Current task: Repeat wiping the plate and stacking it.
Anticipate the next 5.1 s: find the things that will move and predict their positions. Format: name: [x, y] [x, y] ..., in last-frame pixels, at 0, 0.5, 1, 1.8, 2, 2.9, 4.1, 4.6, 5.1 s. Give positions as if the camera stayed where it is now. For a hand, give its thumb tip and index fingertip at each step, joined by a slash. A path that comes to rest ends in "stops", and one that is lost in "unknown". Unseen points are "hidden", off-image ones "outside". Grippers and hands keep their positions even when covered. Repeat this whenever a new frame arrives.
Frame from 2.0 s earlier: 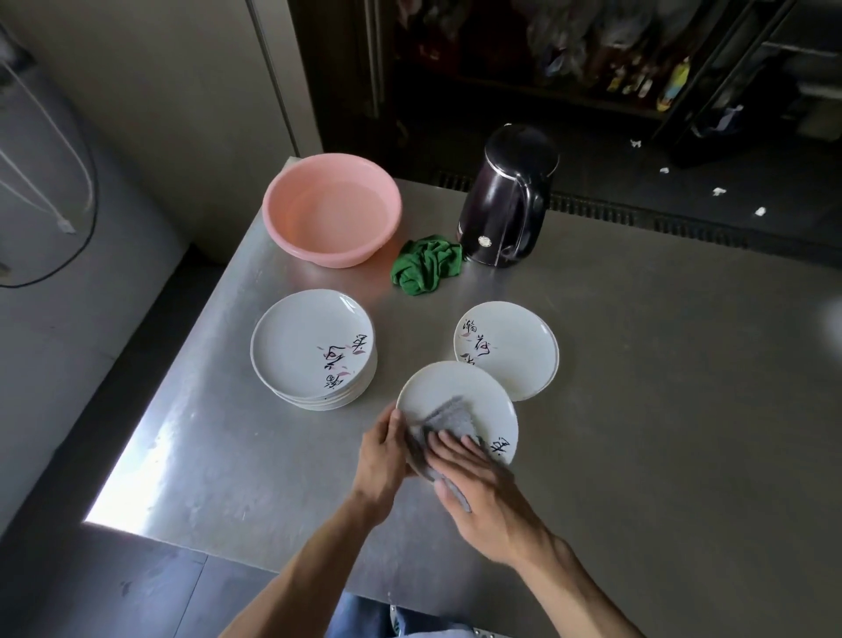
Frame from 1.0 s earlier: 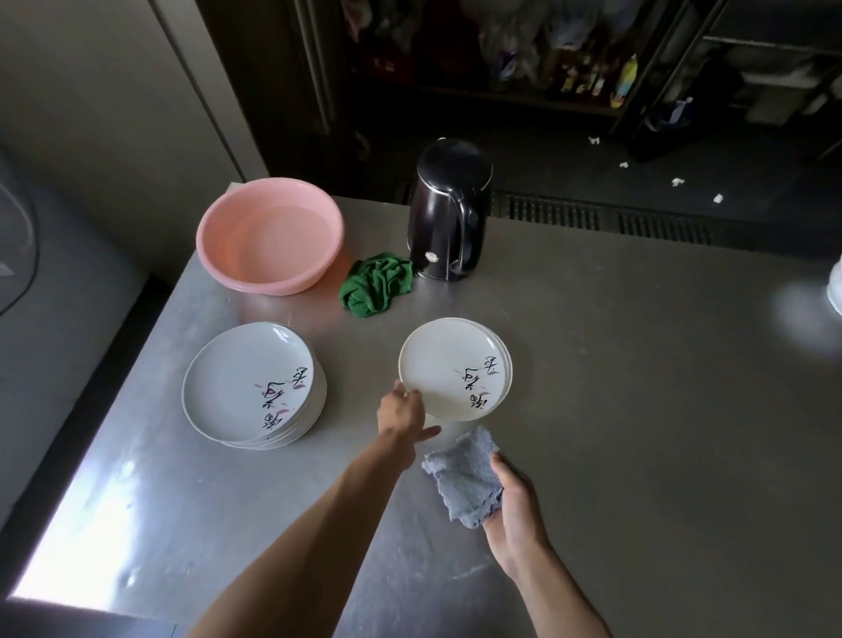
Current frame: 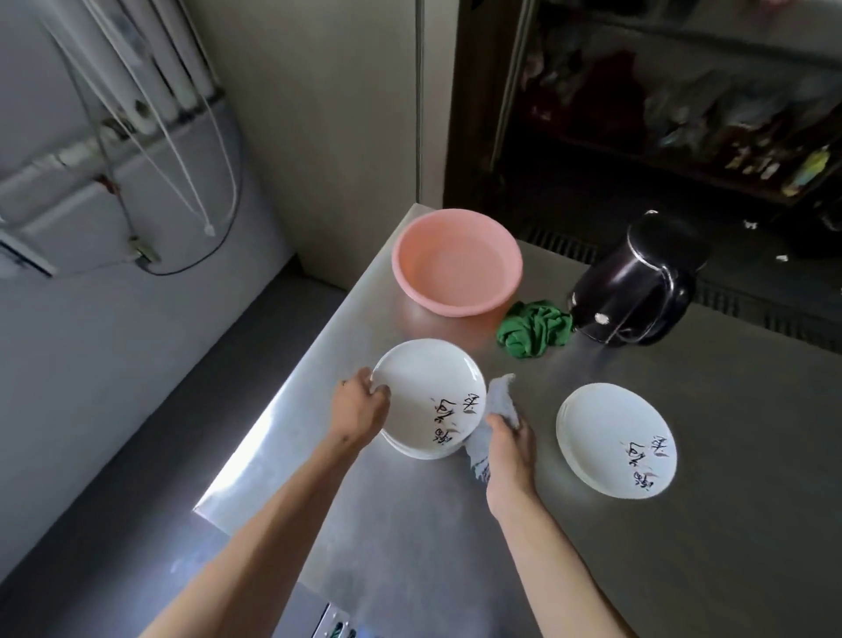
gray cloth: [492, 424] [515, 444] [597, 502] [513, 521] [572, 528] [497, 495] [491, 509] [540, 515] [493, 512]
white plate with calligraphy: [428, 393] [456, 400] [561, 527] [534, 538] [540, 549] [528, 550] [519, 552] [504, 527] [520, 561]
left hand: [378, 395]/[379, 402] [406, 370]/[412, 367] [516, 481]/[538, 478] [485, 502]/[505, 499] [496, 505]/[514, 498] [496, 544]/[509, 529] [491, 545]/[479, 524] [470, 553]/[481, 515] [482, 555]/[502, 529]
right hand: [487, 420]/[484, 406] [517, 422]/[514, 414] [562, 520]/[584, 493] [505, 562]/[505, 519] [541, 542]/[560, 517] [490, 526]/[489, 497] [485, 547]/[487, 510] [515, 528]/[532, 508] [487, 540]/[496, 508]

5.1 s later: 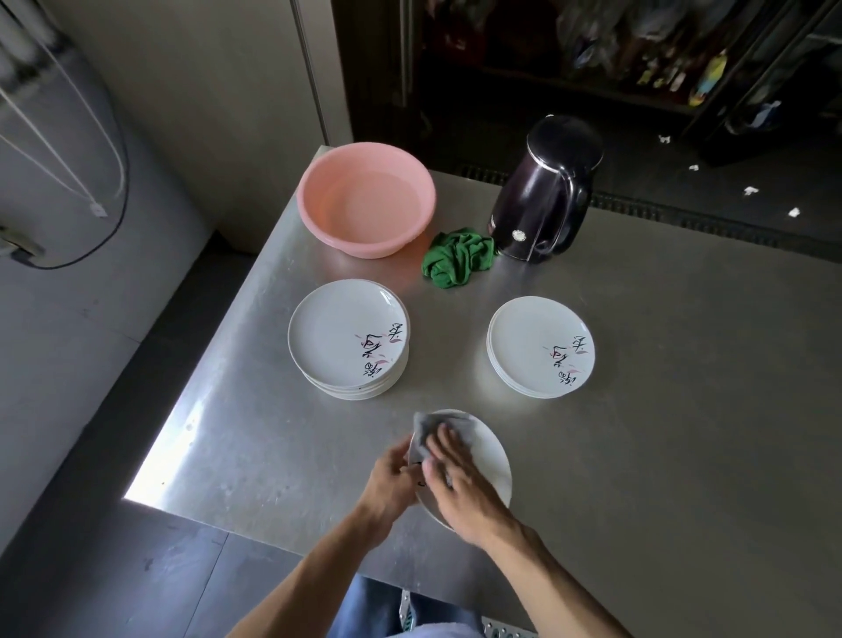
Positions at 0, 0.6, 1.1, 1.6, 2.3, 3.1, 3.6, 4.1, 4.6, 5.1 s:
gray cloth: [433, 433] [485, 432] [435, 429] [430, 455] [528, 428] [475, 408] [478, 411] [435, 414] [464, 402] [474, 405]
white plate with calligraphy: [460, 470] [457, 474] [445, 468] [455, 448] [474, 461] [475, 469] [461, 455] [474, 465] [462, 465] [457, 443]
left hand: [424, 472]/[441, 445] [420, 484]/[435, 444] [407, 454]/[400, 445] [412, 421]/[415, 402] [438, 434]/[444, 440] [448, 446]/[465, 445] [439, 448]/[445, 439] [455, 460]/[463, 450] [445, 454]/[453, 440] [437, 454]/[437, 441]
right hand: [428, 458]/[437, 430] [455, 445]/[475, 426] [426, 460]/[438, 430] [422, 476]/[417, 438] [515, 435]/[522, 410] [469, 426]/[487, 399] [473, 429]/[481, 402] [437, 460]/[430, 421] [462, 425]/[466, 395] [468, 417]/[479, 390]

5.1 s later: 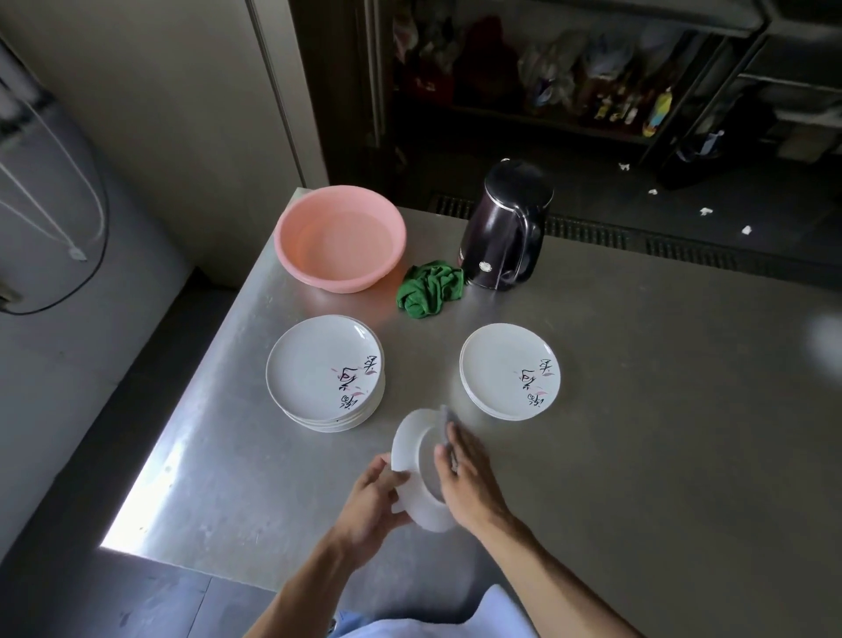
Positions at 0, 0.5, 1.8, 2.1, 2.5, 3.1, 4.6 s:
gray cloth: [447, 431] [404, 440] [457, 458] [431, 465] [516, 449] [476, 419] [467, 441]
white plate with calligraphy: [432, 470] [443, 487] [424, 488] [422, 463] [450, 467] [450, 431] [512, 370]
left hand: [413, 481]/[413, 468] [421, 484]/[428, 472] [408, 482]/[416, 460] [411, 443]/[424, 441] [397, 449]/[416, 458] [400, 414]/[422, 417] [451, 370]/[447, 366]
right hand: [442, 443]/[452, 416] [408, 481]/[399, 451] [442, 465]/[454, 435] [430, 485]/[434, 443] [508, 443]/[501, 454] [461, 461]/[465, 421] [481, 406]/[465, 415]

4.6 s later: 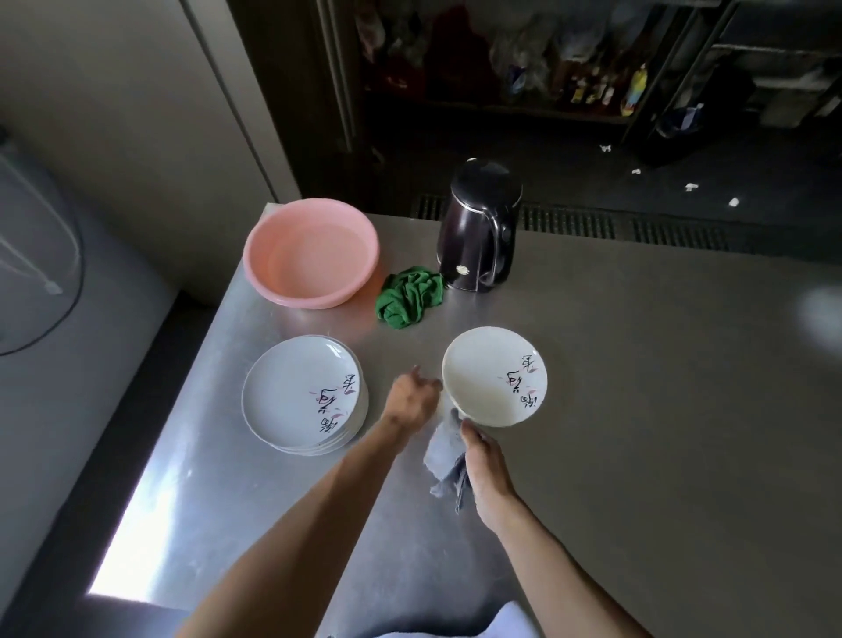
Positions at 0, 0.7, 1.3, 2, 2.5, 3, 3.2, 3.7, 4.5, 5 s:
gray cloth: [447, 455] [354, 423] [425, 398] [468, 473] [438, 465] [411, 473] [488, 472] [438, 470] [415, 477] [405, 484]
white plate with calligraphy: [301, 391] [304, 391] [397, 420] [460, 509] [464, 514] [456, 512] [453, 514] [435, 499] [432, 515] [438, 521]
left hand: [426, 382]/[424, 377] [239, 407]/[252, 401] [336, 402]/[348, 390] [406, 484]/[425, 468] [414, 501]/[431, 484] [415, 510]/[415, 503] [406, 510]/[418, 479] [401, 510]/[393, 504] [406, 514]/[405, 510] [395, 522]/[411, 492]
right hand: [459, 418]/[444, 428] [357, 392]/[344, 392] [404, 419]/[418, 387] [433, 512]/[449, 467] [421, 494]/[428, 461] [413, 503]/[413, 473] [445, 488]/[475, 468] [420, 499]/[432, 474] [407, 515]/[407, 474] [411, 519]/[408, 475]

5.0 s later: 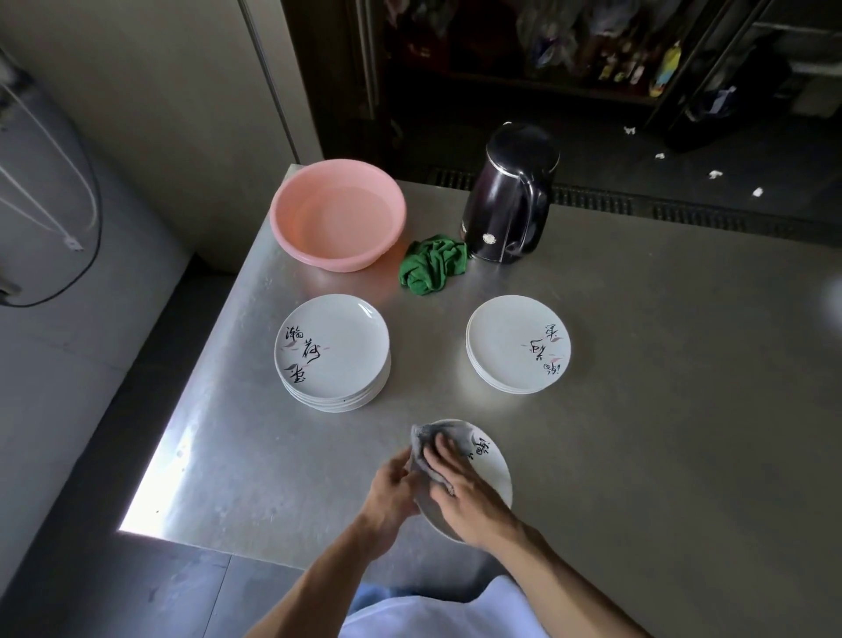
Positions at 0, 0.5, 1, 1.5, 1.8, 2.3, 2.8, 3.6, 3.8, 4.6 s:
gray cloth: [430, 443] [465, 437] [480, 439] [456, 459] [442, 447] [521, 446] [478, 439] [495, 423] [423, 424] [416, 421]
white plate with calligraphy: [462, 480] [454, 475] [445, 452] [444, 450] [457, 428] [460, 453] [452, 464] [453, 461] [460, 478] [448, 472]
left hand: [424, 476]/[438, 450] [420, 474]/[429, 450] [413, 465]/[413, 453] [404, 445]/[401, 418] [421, 414]/[427, 401] [413, 431]/[431, 439] [414, 439]/[430, 447] [433, 462]/[433, 463] [436, 462]/[446, 452] [431, 464]/[440, 451]
right hand: [436, 476]/[433, 435] [450, 468]/[457, 430] [454, 466]/[467, 429] [448, 489]/[437, 460] [458, 464]/[439, 434] [521, 424]/[511, 428] [469, 474]/[476, 436] [486, 433]/[498, 416] [433, 452]/[429, 420] [424, 466]/[418, 430]

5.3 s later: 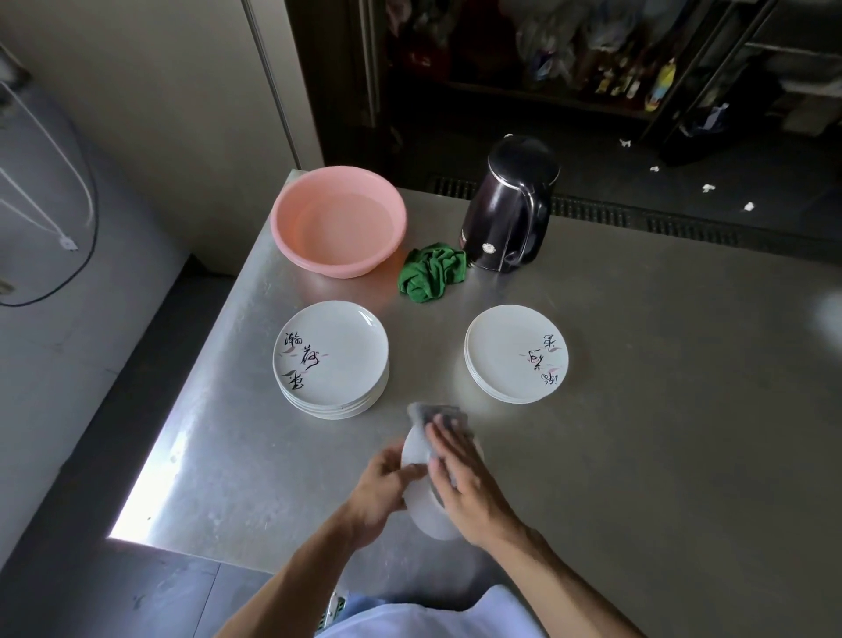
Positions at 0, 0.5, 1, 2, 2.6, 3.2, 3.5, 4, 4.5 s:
gray cloth: [435, 420] [422, 422] [470, 425] [523, 424] [491, 387] [521, 416] [515, 448] [488, 449] [395, 375]
white plate with calligraphy: [441, 478] [447, 474] [441, 472] [466, 470] [479, 427] [501, 354] [507, 349] [520, 353] [520, 353]
left hand: [429, 467]/[438, 449] [435, 468]/[443, 457] [425, 463]/[435, 447] [417, 448]/[432, 446] [420, 405]/[440, 407] [449, 363]/[464, 366] [456, 363]/[472, 364] [480, 369]/[469, 371] [273, 356]/[262, 344]
right hand: [436, 454]/[436, 420] [426, 466]/[422, 428] [453, 444]/[462, 414] [514, 453]/[517, 428] [463, 429]/[471, 388] [526, 436]/[511, 420] [536, 442]/[523, 429] [503, 436]/[495, 422] [391, 368]/[388, 350]

